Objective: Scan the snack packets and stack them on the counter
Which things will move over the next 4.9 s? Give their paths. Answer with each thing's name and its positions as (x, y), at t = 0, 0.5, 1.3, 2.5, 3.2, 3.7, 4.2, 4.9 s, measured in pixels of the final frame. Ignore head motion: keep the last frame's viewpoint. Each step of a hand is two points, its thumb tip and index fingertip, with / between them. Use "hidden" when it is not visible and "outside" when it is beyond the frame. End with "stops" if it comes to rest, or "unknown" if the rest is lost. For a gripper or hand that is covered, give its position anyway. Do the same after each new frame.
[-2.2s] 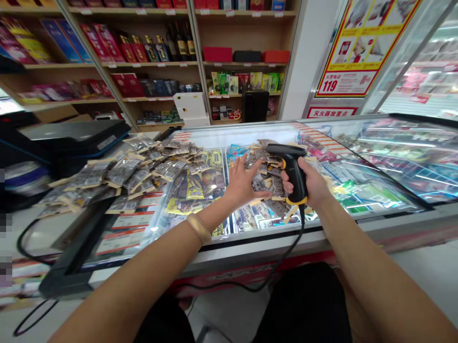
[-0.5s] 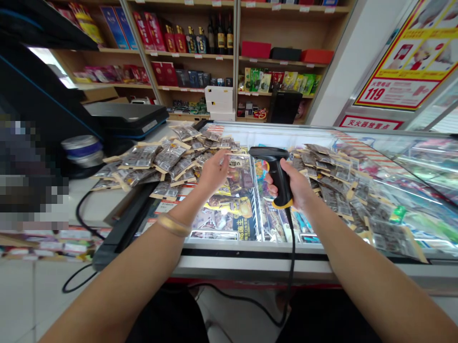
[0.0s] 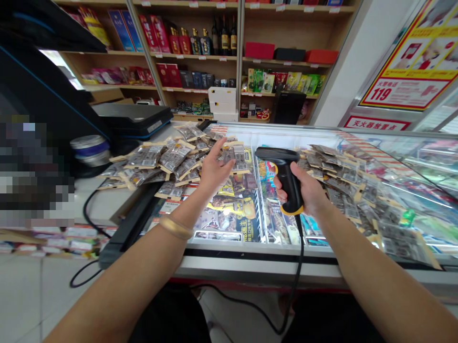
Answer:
black and yellow barcode scanner: (286, 175) (278, 183) (285, 178) (372, 189) (367, 184) (278, 169) (269, 178) (265, 184)
clear snack packet with tan edges: (239, 158) (231, 157) (234, 156) (319, 182) (315, 180) stops
left hand: (237, 160)/(230, 141) (229, 159)/(227, 144) (235, 158)/(230, 144) (318, 196)/(318, 168) (316, 193)/(310, 161) (225, 156)/(222, 144) (223, 168)/(217, 163) (213, 155)/(212, 154)
right hand: (288, 160)/(276, 174) (279, 171)/(266, 184) (285, 166)/(275, 179) (380, 172)/(353, 181) (376, 168)/(347, 175) (277, 149)/(266, 166) (267, 162)/(259, 175) (262, 172)/(252, 183)

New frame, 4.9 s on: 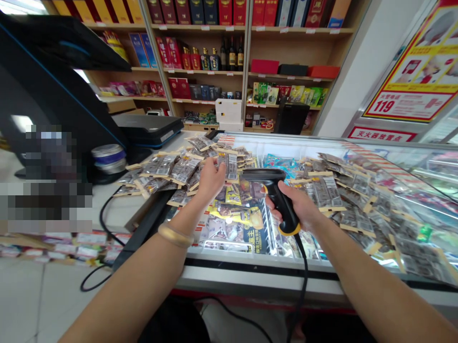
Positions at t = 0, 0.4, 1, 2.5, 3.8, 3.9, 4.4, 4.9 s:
black and yellow barcode scanner: (277, 194) (275, 195) (358, 178) (271, 187) (271, 195) (269, 196) (268, 201) (348, 176)
clear snack packet with tan edges: (229, 167) (229, 168) (283, 153) (345, 179) (345, 179) (345, 179) (345, 179) hidden
clear snack packet with tan edges: hidden hidden hidden hidden (214, 168) (213, 168) (213, 168) (253, 146)
left hand: (223, 164)/(222, 164) (223, 165)/(222, 164) (282, 153)/(268, 140) (202, 163)/(189, 153) (213, 160)/(206, 159) (213, 160)/(204, 158) (211, 161)/(205, 159) (250, 135)/(243, 135)
right hand: (275, 183)/(264, 193) (276, 183)/(265, 195) (364, 159)/(341, 175) (269, 168)/(259, 180) (269, 181)/(261, 193) (268, 183)/(260, 194) (268, 187)/(256, 199) (357, 158)/(328, 171)

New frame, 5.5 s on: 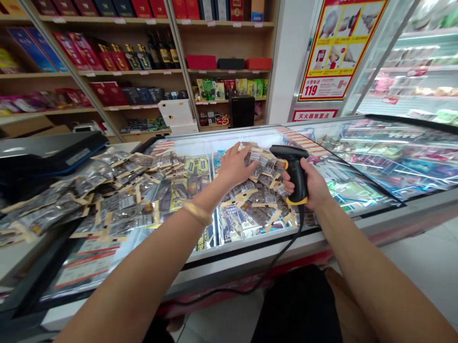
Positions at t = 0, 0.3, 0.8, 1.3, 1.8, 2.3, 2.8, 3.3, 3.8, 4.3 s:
black and yellow barcode scanner: (294, 170) (294, 171) (287, 170) (290, 169) (289, 168) (226, 170) (191, 190) (191, 193) (179, 202) (176, 205)
clear snack packet with tan edges: hidden hidden hidden hidden hidden hidden (104, 201) (97, 201) (86, 194) (95, 193)
left hand: (255, 161)/(249, 145) (259, 163)/(250, 143) (261, 179)/(259, 158) (263, 189)/(266, 167) (264, 214)/(265, 180) (167, 181)/(168, 171) (140, 197)/(133, 191) (134, 199)/(129, 191) (119, 179)/(117, 180) (124, 179)/(124, 180)
right hand: (297, 156)/(284, 166) (296, 156)/(283, 166) (289, 155)/(277, 165) (293, 155)/(281, 164) (292, 155)/(279, 164) (224, 152)/(216, 167) (186, 175)/(185, 189) (183, 179)/(184, 191) (168, 191)/(175, 201) (165, 193)/(175, 204)

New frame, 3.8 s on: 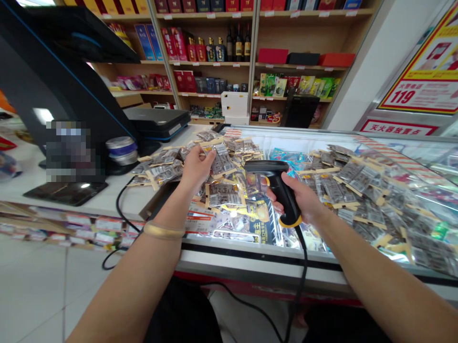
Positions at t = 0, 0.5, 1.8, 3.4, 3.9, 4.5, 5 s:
black and yellow barcode scanner: (279, 188) (278, 189) (406, 185) (278, 191) (276, 196) (331, 173) (388, 172)
clear snack packet with tan edges: (219, 157) (222, 159) (374, 173) (342, 171) (342, 171) hidden hidden
clear snack packet with tan edges: hidden hidden hidden (225, 170) (224, 169) (253, 152) (343, 157)
left hand: (214, 151)/(212, 152) (217, 153)/(215, 153) (352, 176)/(335, 151) (227, 156)/(226, 160) (223, 155)/(222, 159) (258, 141)/(255, 142) (354, 165)/(347, 148)
right hand: (279, 173)/(267, 185) (279, 175)/(267, 188) (421, 170)/(386, 178) (279, 177)/(266, 188) (272, 183)/(263, 192) (334, 153)/(315, 170) (405, 153)/(379, 164)

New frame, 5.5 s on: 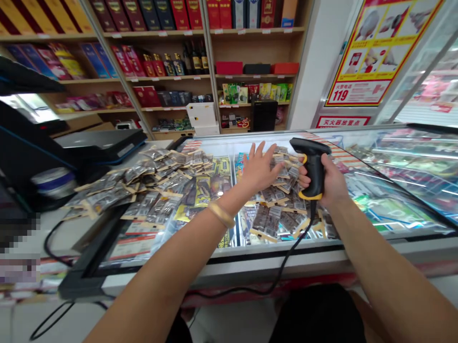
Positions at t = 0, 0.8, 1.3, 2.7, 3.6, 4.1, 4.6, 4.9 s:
black and yellow barcode scanner: (313, 165) (211, 197) (213, 199) (266, 173) (322, 171) (223, 178) (212, 192) (214, 192)
clear snack packet with tan edges: hidden (174, 204) (178, 187) (209, 166) (282, 160) (276, 170) stops
left hand: (279, 164)/(274, 147) (178, 217)/(173, 201) (179, 178)/(176, 184) (211, 155)/(210, 153) (279, 155)/(271, 145) (164, 161)/(161, 151) (144, 177)/(149, 173) (145, 183)/(147, 175)
right hand: (317, 151)/(302, 161) (204, 183)/(203, 195) (208, 186)/(205, 196) (265, 157)/(257, 172) (327, 156)/(310, 165) (219, 160)/(214, 174) (206, 178)/(203, 189) (209, 176)/(204, 188)

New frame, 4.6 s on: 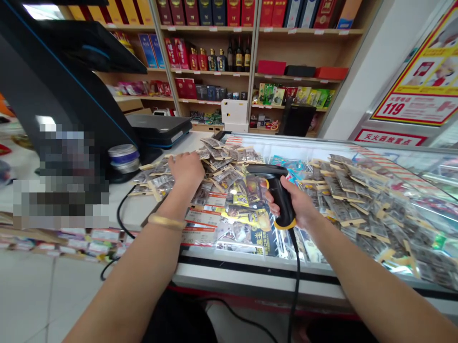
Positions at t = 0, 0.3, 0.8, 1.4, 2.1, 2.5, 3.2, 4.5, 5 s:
black and yellow barcode scanner: (278, 191) (278, 191) (279, 186) (283, 189) (277, 193) (299, 176) (418, 184) (283, 185) (284, 186)
clear snack packet with tan edges: hidden (200, 166) (232, 151) (234, 163) (235, 162) (273, 156) (381, 166) (349, 174) (349, 174)
left hand: (198, 162)/(199, 159) (198, 168)/(198, 161) (220, 148)/(223, 145) (227, 161)/(228, 162) (233, 162)/(233, 161) (261, 155)/(253, 148) (350, 164)/(339, 157) (234, 181)/(227, 170) (233, 190)/(227, 177)
right hand: (275, 174)/(265, 186) (276, 173)/(265, 185) (279, 169)/(268, 180) (281, 172)/(270, 183) (276, 178)/(270, 191) (305, 156)/(289, 169) (432, 168)/(401, 177) (282, 170)/(273, 180) (282, 171)/(276, 183)

